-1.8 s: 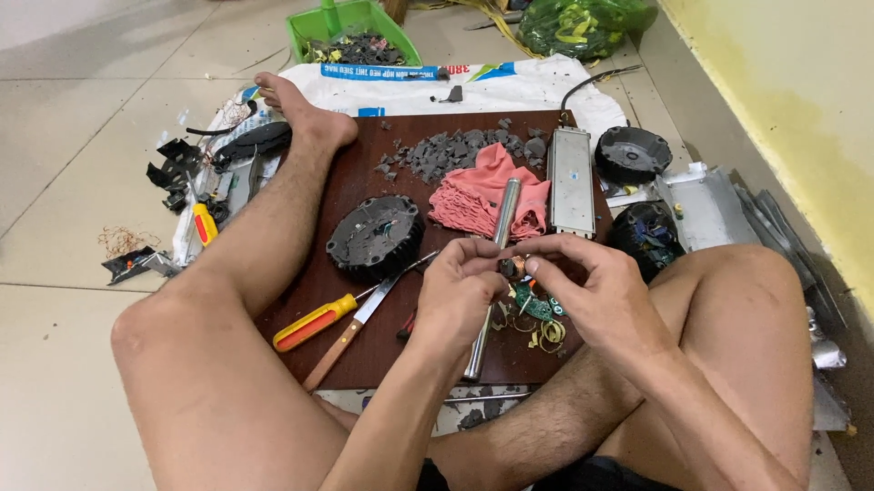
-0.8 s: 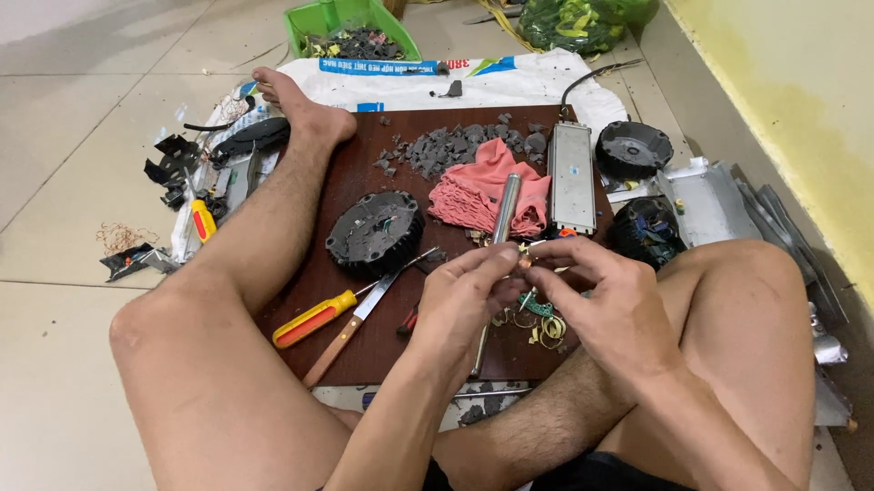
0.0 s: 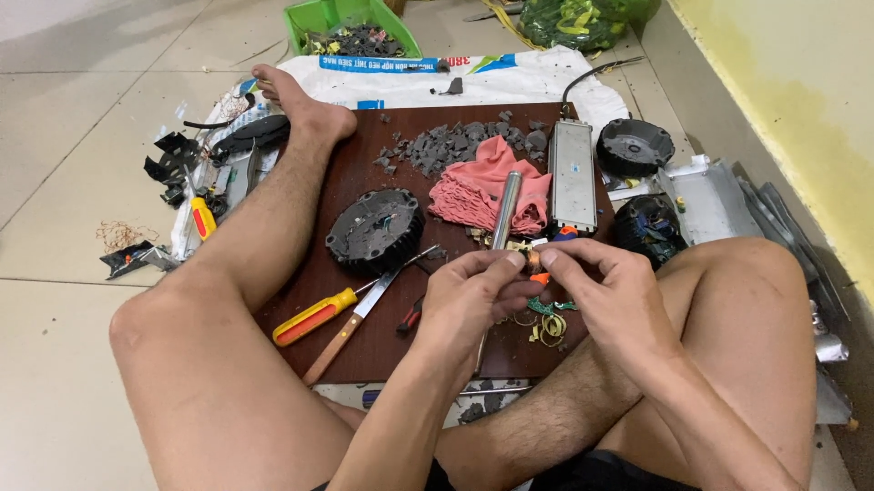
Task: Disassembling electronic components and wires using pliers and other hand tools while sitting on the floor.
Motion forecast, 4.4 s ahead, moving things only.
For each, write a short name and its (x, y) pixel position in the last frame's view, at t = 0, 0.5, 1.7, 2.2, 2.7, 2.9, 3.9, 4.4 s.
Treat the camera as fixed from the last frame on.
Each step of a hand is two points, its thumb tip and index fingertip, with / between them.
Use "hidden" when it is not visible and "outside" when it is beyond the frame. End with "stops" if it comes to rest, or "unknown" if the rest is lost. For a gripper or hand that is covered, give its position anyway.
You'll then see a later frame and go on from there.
small copper-wound transformer: (531, 258) (528, 256) (501, 307) (520, 277) (556, 256) (553, 258) (555, 258) (549, 262)
red and black pliers: (410, 318) (410, 318) (410, 318) (454, 274) (486, 258) (502, 271) (506, 275) (506, 278)
left hand: (518, 257)/(516, 257) (512, 250)/(514, 257) (477, 334)/(453, 320) (430, 299)/(423, 276) (449, 301)/(454, 269) (463, 312)/(471, 258) (465, 318)/(477, 253) (483, 318)/(472, 276)
right hand: (550, 261)/(536, 252) (534, 268)/(529, 245) (512, 319)/(505, 302) (529, 274)/(526, 268) (573, 252)/(563, 257) (568, 252)/(556, 257) (567, 247)/(558, 267) (562, 254)/(553, 266)

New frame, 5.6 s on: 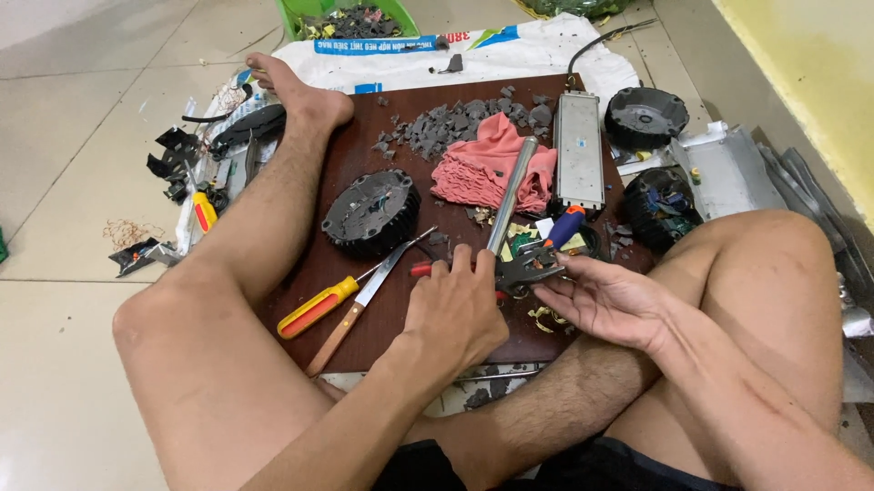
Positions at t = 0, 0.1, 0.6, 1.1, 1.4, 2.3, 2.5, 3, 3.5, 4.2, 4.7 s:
small copper-wound transformer: (546, 262) (547, 260) hidden hidden hidden hidden hidden hidden (548, 258) (536, 264) (593, 229)
red and black pliers: (505, 274) (506, 274) (512, 254) (526, 261) (519, 276) (535, 273) (527, 276) (516, 260) (448, 267) (416, 300) (416, 300)
left hand: (476, 307)/(477, 268) (481, 308)/(478, 276) (527, 291)/(501, 273) (533, 288)/(524, 292) (524, 308)/(520, 313) (539, 302)/(538, 310) (534, 304)/(531, 311) (513, 293)/(497, 280) (432, 293)/(423, 273) (533, 287)/(525, 263) (418, 253)/(410, 248)
right hand: (568, 256)/(553, 258) (567, 254)/(550, 254) (521, 337)/(518, 280) (503, 367)/(480, 319) (497, 377)/(479, 350) (510, 388)/(488, 323) (508, 389)/(493, 334) (551, 281)/(538, 258) (572, 246)/(567, 250) (556, 254)/(550, 258) (613, 217)/(607, 223)

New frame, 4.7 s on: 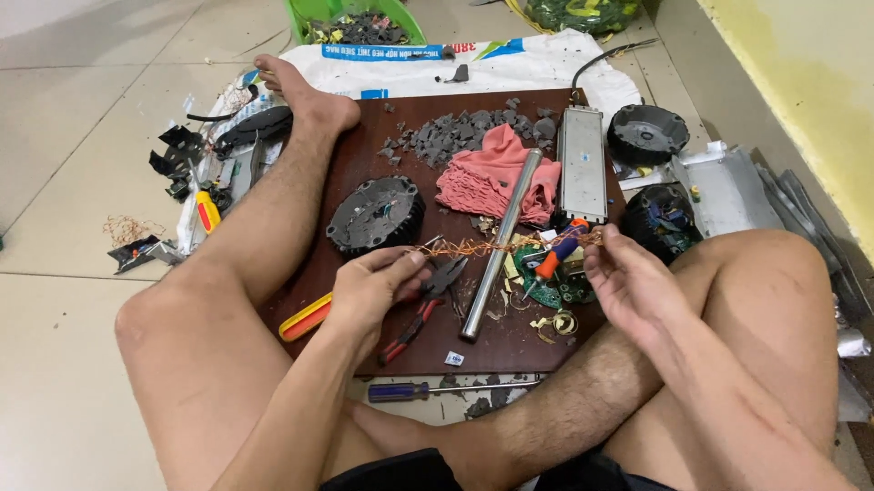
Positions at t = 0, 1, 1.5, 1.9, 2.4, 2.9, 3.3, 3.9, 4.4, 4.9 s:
small copper-wound transformer: (593, 239) (540, 270) (434, 239) (439, 239) (453, 250) (467, 261) (479, 270) (506, 266) (529, 263) (486, 264)
tangled copper wire: (485, 247) (474, 280) (469, 295) (472, 281) (478, 326) (478, 341) (509, 323) (567, 255) (539, 271) (559, 283)
left hand: (420, 257)/(412, 252) (547, 291)/(545, 263) (454, 245)/(448, 251) (459, 241)/(467, 256) (460, 259)/(467, 285) (471, 280)/(471, 307) (509, 268)/(503, 296) (509, 265)/(504, 245) (519, 277)/(519, 256) (507, 292)/(497, 274)
right hand: (613, 228)/(606, 233) (561, 269)/(552, 252) (564, 262)/(563, 245) (561, 258)/(553, 250) (553, 279)/(537, 272) (573, 246)/(580, 253) (552, 225)/(547, 230) (547, 255)/(532, 256) (550, 257)/(551, 282) (579, 258)/(584, 282)

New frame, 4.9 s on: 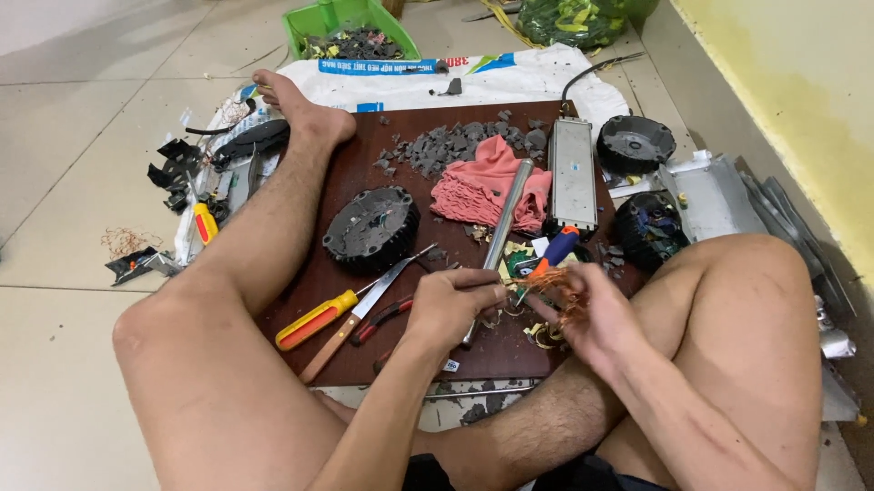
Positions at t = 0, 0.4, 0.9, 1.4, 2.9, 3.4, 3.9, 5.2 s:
small copper-wound transformer: (484, 270) (454, 272) hidden hidden hidden hidden hidden hidden
tangled copper wire: (554, 288) (608, 252) (592, 262) hidden (231, 160) stops
shiny steel rod: (497, 248) (497, 248) (497, 248) (497, 248) (497, 248) (497, 248) (460, 222) (442, 225)
red and black pliers: (392, 315) (392, 315) (392, 315) (392, 315) (415, 298) (375, 275) stops
round black finned housing: (370, 229) (370, 229) (370, 229) (370, 229) (368, 208) (370, 176) stops
blue and orange screwdriver: (556, 252) (556, 252) (556, 252) (556, 252) (556, 252) (551, 257) (584, 236) (466, 271)
left hand: (504, 297)/(495, 280) (459, 289)/(448, 269) (481, 264)/(475, 266) (457, 248)/(498, 255) (397, 241)/(365, 229) (464, 270)/(448, 264) (446, 253)/(431, 275) (485, 276)/(469, 276)
right hand: (574, 264)/(580, 286) (638, 231)/(641, 253) (626, 229)/(618, 252) (464, 277)/(450, 249) (494, 321)/(498, 321) (567, 274)/(554, 228) (575, 239)/(594, 239) (568, 280)/(558, 264)

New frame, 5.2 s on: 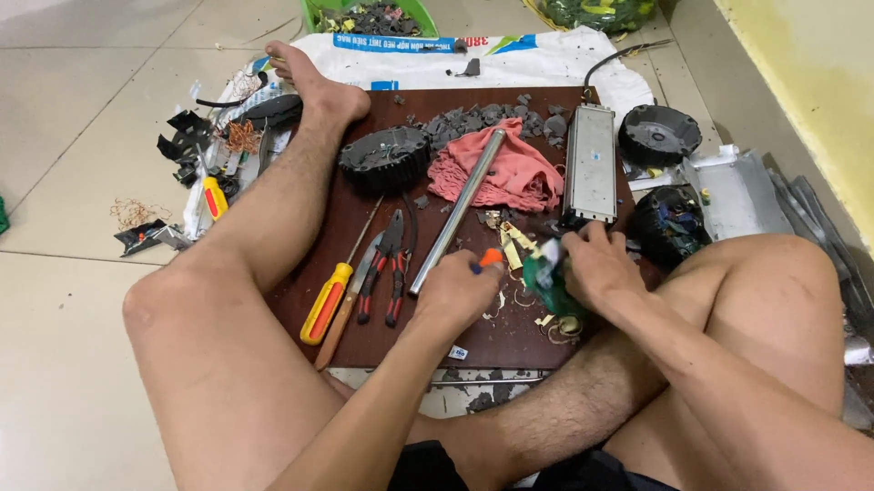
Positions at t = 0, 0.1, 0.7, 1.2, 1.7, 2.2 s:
blue and orange screwdriver: (485, 262) (493, 263) (508, 285) (507, 313) (521, 299) hidden
round green circuit board: (549, 277) (539, 275) (543, 265) (540, 293) (550, 287) (550, 274)
left hand: (496, 267)/(478, 267) (500, 270)/(486, 270) (508, 290)/(504, 296) (506, 315)/(506, 329) (522, 311)/(507, 324) (538, 316)/(533, 317)
right hand: (578, 275)/(568, 258) (565, 275)/(553, 258) (562, 265)/(555, 247) (555, 286)/(540, 282) (560, 281)/(548, 280) (563, 278)/(546, 277)

